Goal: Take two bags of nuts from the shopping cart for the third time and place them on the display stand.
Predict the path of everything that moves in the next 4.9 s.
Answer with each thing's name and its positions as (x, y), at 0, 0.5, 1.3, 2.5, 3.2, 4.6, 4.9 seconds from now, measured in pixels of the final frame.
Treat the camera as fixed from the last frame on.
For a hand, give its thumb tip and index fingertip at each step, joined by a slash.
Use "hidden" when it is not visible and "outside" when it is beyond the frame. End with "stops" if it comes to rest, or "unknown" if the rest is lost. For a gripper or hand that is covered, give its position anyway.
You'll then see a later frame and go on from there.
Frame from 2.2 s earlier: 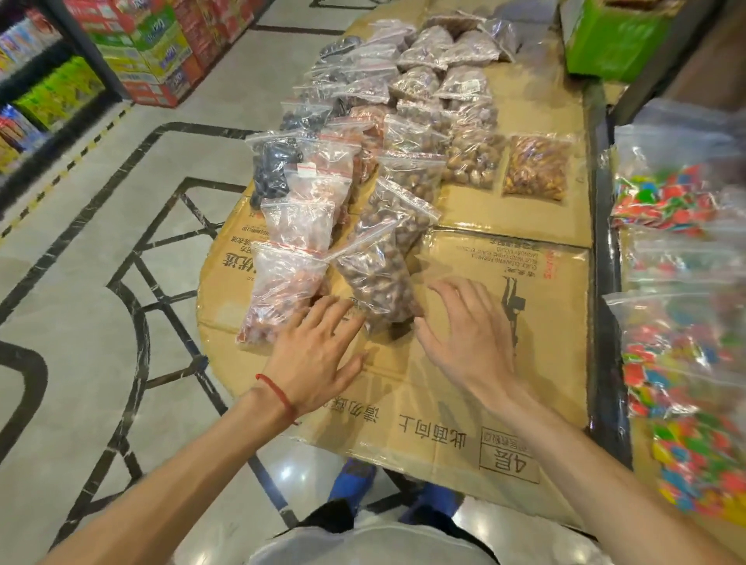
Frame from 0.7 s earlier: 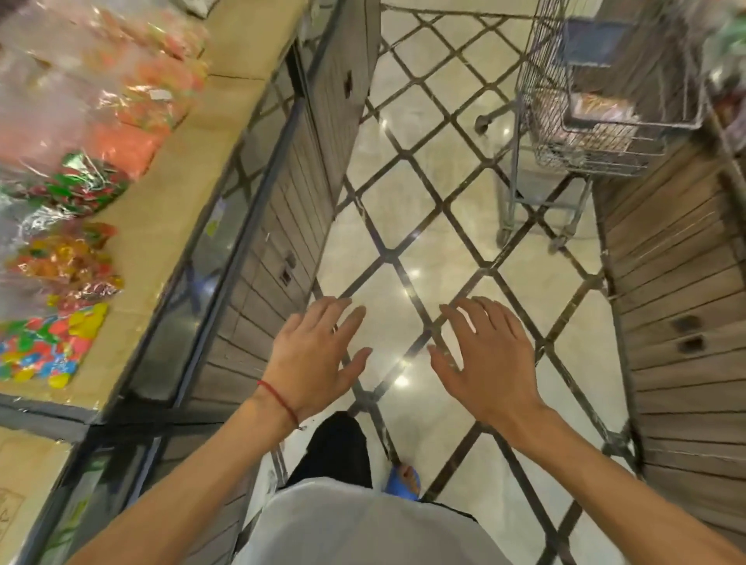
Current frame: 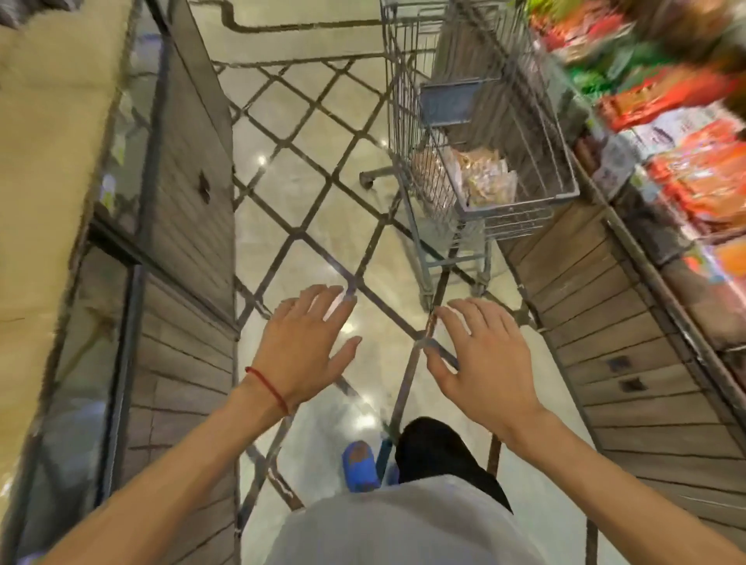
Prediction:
clear zip bag of brown nuts: hidden (447, 181) (447, 181) (446, 189) (447, 187) (475, 186) (472, 188)
left hand: (354, 340)/(344, 303) (393, 158)/(392, 142) (442, 69)/(456, 64) (448, 141)/(459, 143) (445, 140)/(453, 144) (444, 187)/(438, 179) (441, 190)/(443, 177)
right hand: (432, 342)/(444, 311) (446, 158)/(459, 148) (479, 85)/(496, 93) (444, 185)/(446, 196) (445, 178)/(442, 194) (476, 181)/(473, 191) (475, 181)/(470, 194)

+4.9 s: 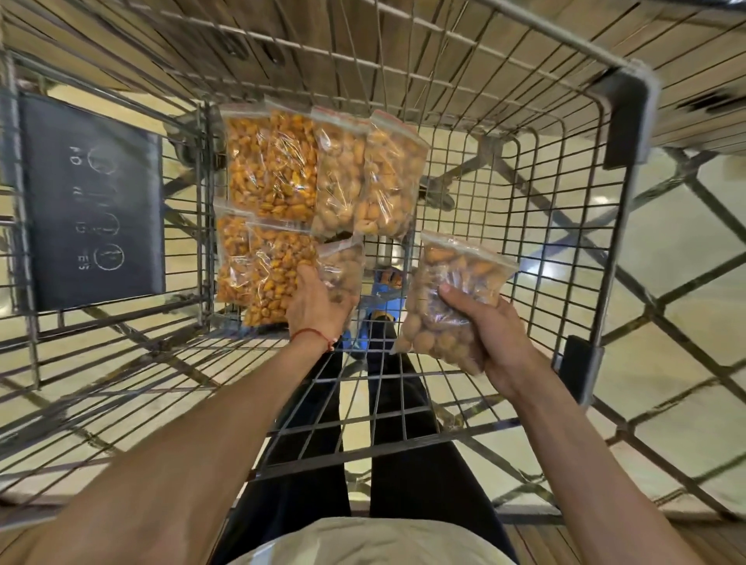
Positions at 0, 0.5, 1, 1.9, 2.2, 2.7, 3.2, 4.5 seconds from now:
clear zip bag of brown nuts: (452, 303) (464, 312) (527, 419) outside outside outside outside outside
clear zip bag of brown nuts: (339, 275) (331, 294) (298, 381) outside outside outside outside outside
left hand: (355, 296)/(321, 280) (349, 302)/(336, 285) (327, 386)/(340, 338) outside outside outside outside outside
right hand: (443, 290)/(438, 288) (463, 295)/(447, 288) (525, 408)/(502, 357) outside outside outside outside outside

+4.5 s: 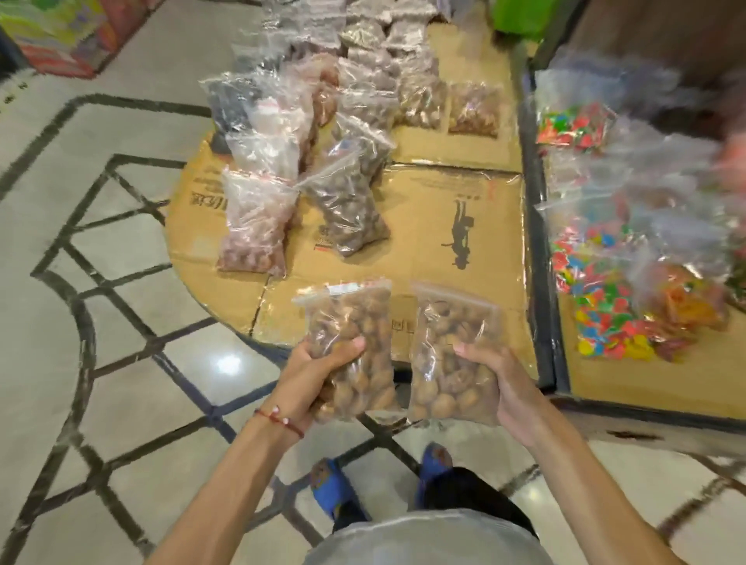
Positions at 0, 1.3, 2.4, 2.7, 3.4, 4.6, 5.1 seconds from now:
clear zip bag of brown nuts: (456, 356) (536, 162) (516, 151) (504, 163) (428, 120) (430, 136) (430, 136)
clear zip bag of brown nuts: (351, 351) (440, 125) (438, 99) (443, 83) stops
left hand: (363, 345)/(361, 332) (450, 126)/(439, 125) (440, 98)/(423, 75) (436, 131)/(428, 112) (410, 187)/(390, 170) (451, 203)/(435, 184) (517, 269)/(516, 241)
right hand: (453, 352)/(440, 354) (532, 154)/(519, 159) (508, 150)/(505, 155) (499, 161)/(494, 157) (422, 107)/(424, 114) (503, 203)/(508, 178) (570, 296)/(595, 270)

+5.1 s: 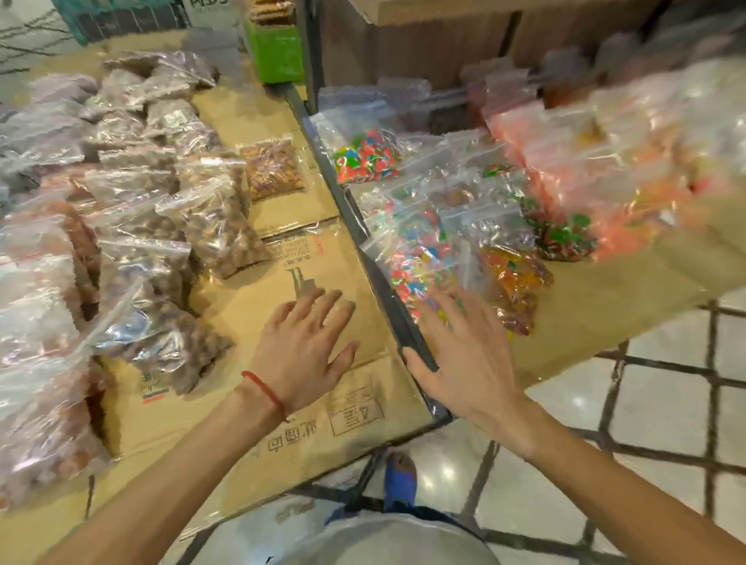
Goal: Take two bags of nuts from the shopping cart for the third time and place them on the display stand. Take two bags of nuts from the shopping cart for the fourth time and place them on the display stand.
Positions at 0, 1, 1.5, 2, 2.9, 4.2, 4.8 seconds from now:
left hand: (354, 343)/(344, 309) outside outside outside outside outside outside
right hand: (411, 347)/(423, 305) outside outside outside outside outside outside

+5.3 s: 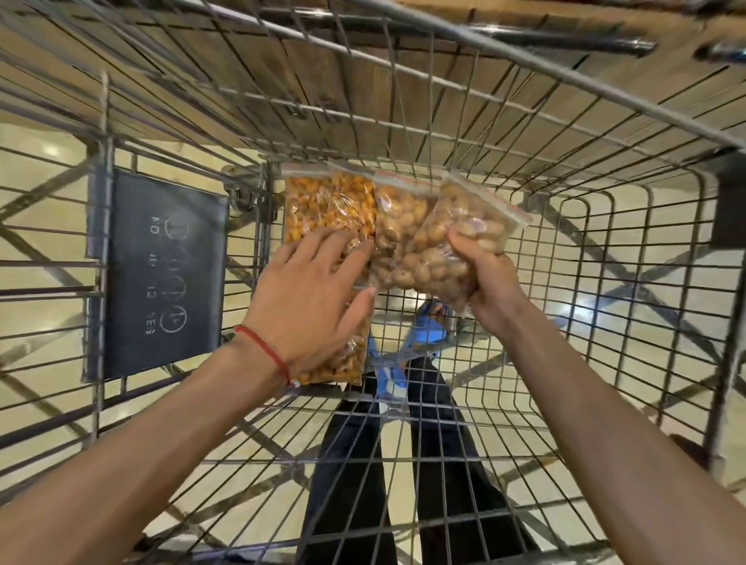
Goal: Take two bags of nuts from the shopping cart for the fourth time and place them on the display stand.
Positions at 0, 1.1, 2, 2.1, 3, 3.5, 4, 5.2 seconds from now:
clear zip bag of brown nuts: (459, 242) (555, 289) (611, 336) (622, 357) outside outside outside outside
clear zip bag of brown nuts: (399, 227) (410, 234) (434, 275) (446, 293) outside outside hidden hidden
left hand: (369, 285)/(356, 242) (424, 256)/(404, 250) (460, 281)/(428, 271) (461, 310)/(449, 293) outside unknown
right hand: (443, 239)/(437, 239) (541, 286)/(546, 269) (601, 336)/(597, 313) (615, 361)/(613, 331) outside outside unknown

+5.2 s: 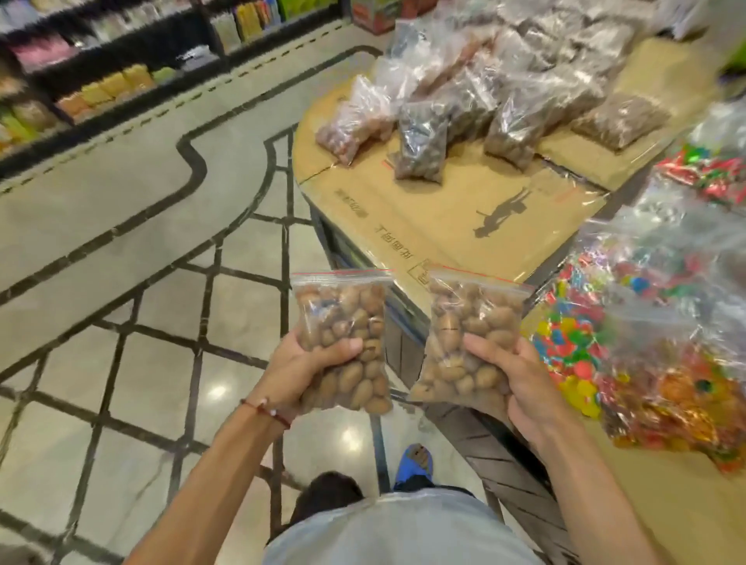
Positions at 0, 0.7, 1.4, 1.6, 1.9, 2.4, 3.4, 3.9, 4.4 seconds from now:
clear zip bag of brown nuts: (472, 343) (487, 201) (514, 188) (514, 194) (514, 198) (495, 185) (475, 168) stops
clear zip bag of brown nuts: (344, 341) (447, 151) (502, 133) (502, 133) (497, 138) (500, 117) stops
left hand: (356, 347)/(351, 327) (449, 166)/(456, 158) (500, 148)/(494, 136) (506, 142)/(489, 131) (496, 145)/(484, 121) (441, 127)/(451, 110) (394, 159)/(402, 144) (424, 159)/(442, 146) (458, 255)/(490, 236)
right hand: (467, 346)/(471, 338) (469, 195)/(491, 199) (508, 177)/(525, 182) (510, 181)/(525, 189) (509, 188)/(521, 193) (484, 176)/(504, 178) (468, 160)/(502, 169) (464, 186)/(498, 175) (466, 309)/(517, 311)

